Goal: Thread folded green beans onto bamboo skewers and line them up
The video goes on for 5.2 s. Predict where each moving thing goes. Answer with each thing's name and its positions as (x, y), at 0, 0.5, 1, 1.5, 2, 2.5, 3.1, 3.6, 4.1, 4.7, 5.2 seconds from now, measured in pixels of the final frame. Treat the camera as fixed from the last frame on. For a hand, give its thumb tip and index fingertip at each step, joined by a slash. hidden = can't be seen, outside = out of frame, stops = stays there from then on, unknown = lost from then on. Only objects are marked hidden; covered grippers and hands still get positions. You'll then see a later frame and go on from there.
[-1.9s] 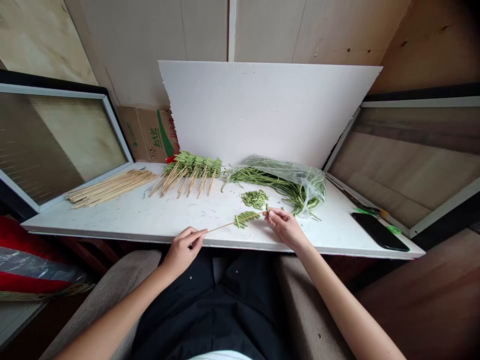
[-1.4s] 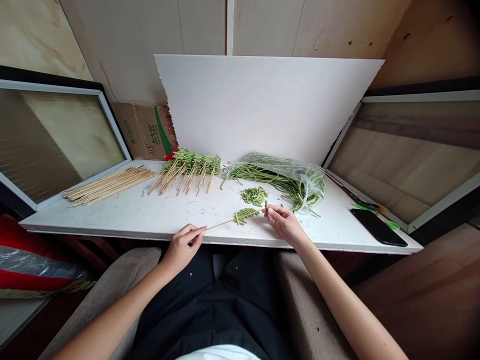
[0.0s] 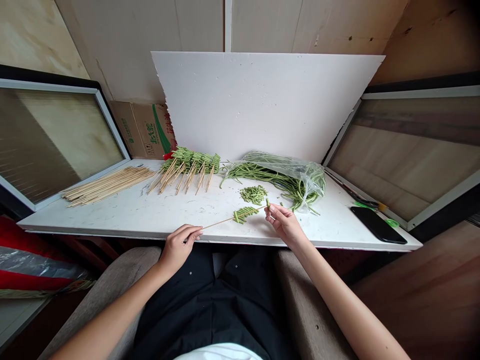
bamboo skewer: (231, 218) (234, 222) (235, 223) (236, 227) (242, 228) (241, 225) (223, 216) (227, 214) (228, 218) stops
green bean piece: (268, 204) (269, 206) (266, 209) (252, 219) (250, 227) (246, 224) (230, 209) (232, 210) (234, 213) stops
left hand: (197, 232)/(204, 228) (192, 237)/(204, 237) (193, 239)/(203, 241) (200, 240)/(208, 245) (204, 243)/(211, 249) (207, 241)/(212, 247) (202, 233)/(206, 239) stops
right hand: (271, 207)/(267, 207) (269, 209)/(268, 209) (266, 211)/(266, 212) (252, 222)/(254, 224) (244, 229)/(245, 232) (245, 230)/(245, 226) (260, 202)/(259, 202) (261, 200)/(258, 198) (265, 199)/(263, 200) (264, 200)/(261, 202) (264, 200)/(259, 201)

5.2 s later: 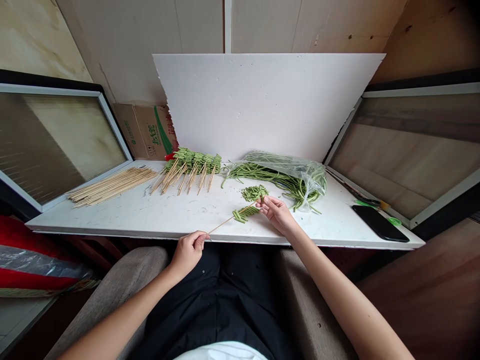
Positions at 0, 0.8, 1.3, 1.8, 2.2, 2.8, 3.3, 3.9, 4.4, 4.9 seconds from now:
green bean piece: (261, 201) (258, 206) (241, 215) (233, 207) (235, 209) (236, 212) stops
green bean piece: hidden hidden hidden hidden (257, 209) (262, 199) stops
right hand: (265, 199)/(260, 200) (260, 202)/(259, 204) (241, 216)/(242, 218) (258, 206)/(255, 205) (258, 209)/(256, 209) (264, 198)/(260, 197) stops

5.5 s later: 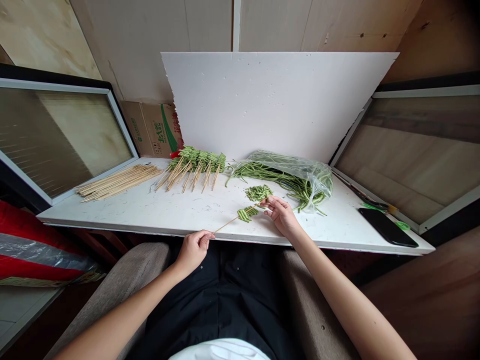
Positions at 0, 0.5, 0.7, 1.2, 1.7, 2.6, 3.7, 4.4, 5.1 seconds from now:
bamboo skewer: (235, 218) (235, 219) (236, 219) (234, 221) (237, 221) (239, 222) (223, 213) (229, 213) (231, 215)
green bean piece: (240, 214) (240, 216) (239, 217) (238, 217) (241, 216) (242, 217) (232, 207) (233, 210) (234, 213)
green bean piece: (242, 213) (242, 215) (242, 215) (240, 216) (243, 215) (243, 216) (235, 206) (236, 209) (237, 212)
green bean piece: (266, 202) (265, 202) (263, 203) (259, 204) (248, 214) (246, 215) (237, 204) (239, 209) (240, 211)
left hand: (210, 233)/(214, 239) (208, 234)/(213, 239) (207, 235)/(213, 239) (206, 235)/(211, 240) (211, 236)/(215, 241) (209, 234)/(213, 242) (201, 225)/(204, 229) stops
right hand: (270, 199)/(266, 198) (269, 200)/(267, 201) (267, 201)/(266, 202) (264, 203)/(263, 204) (249, 216)/(251, 217) (246, 222)/(244, 218) (263, 212)/(257, 206) (268, 203)/(265, 199) (267, 205)/(265, 202)

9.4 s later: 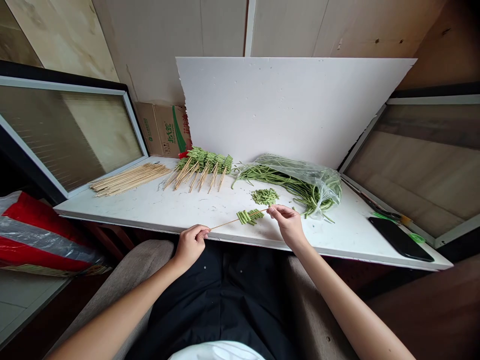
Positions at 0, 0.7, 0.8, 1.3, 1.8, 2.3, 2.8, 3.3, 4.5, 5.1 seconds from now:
green bean piece: (269, 207) (252, 213) (250, 211) (247, 209) (247, 209) (248, 211) stops
green bean piece: hidden hidden hidden (262, 212) (273, 205) stops
right hand: (269, 209)/(270, 209) (257, 221)/(256, 215) (261, 215)/(258, 212) (262, 214)/(260, 213) (274, 205)/(270, 203) (275, 208)/(272, 203) (274, 209)/(270, 205) (274, 209)/(271, 204) (274, 210)/(271, 207) (270, 212)/(272, 207)

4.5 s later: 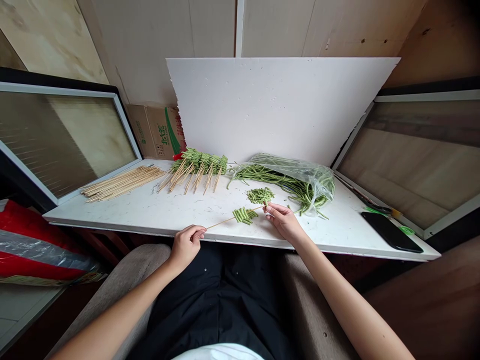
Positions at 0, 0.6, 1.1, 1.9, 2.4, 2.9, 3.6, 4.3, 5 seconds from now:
green bean piece: (265, 205) (265, 205) (265, 205) (248, 215) (242, 206) (242, 206) (244, 210) stops
green bean piece: hidden hidden hidden hidden hidden (258, 213) (267, 205) stops
right hand: (268, 208)/(265, 206) (265, 211)/(266, 206) (266, 209)/(266, 206) (250, 219)/(250, 219) (256, 215)/(254, 211) (258, 213)/(257, 212) (269, 204)/(263, 205) (267, 206)/(262, 206) (267, 206)/(264, 210)

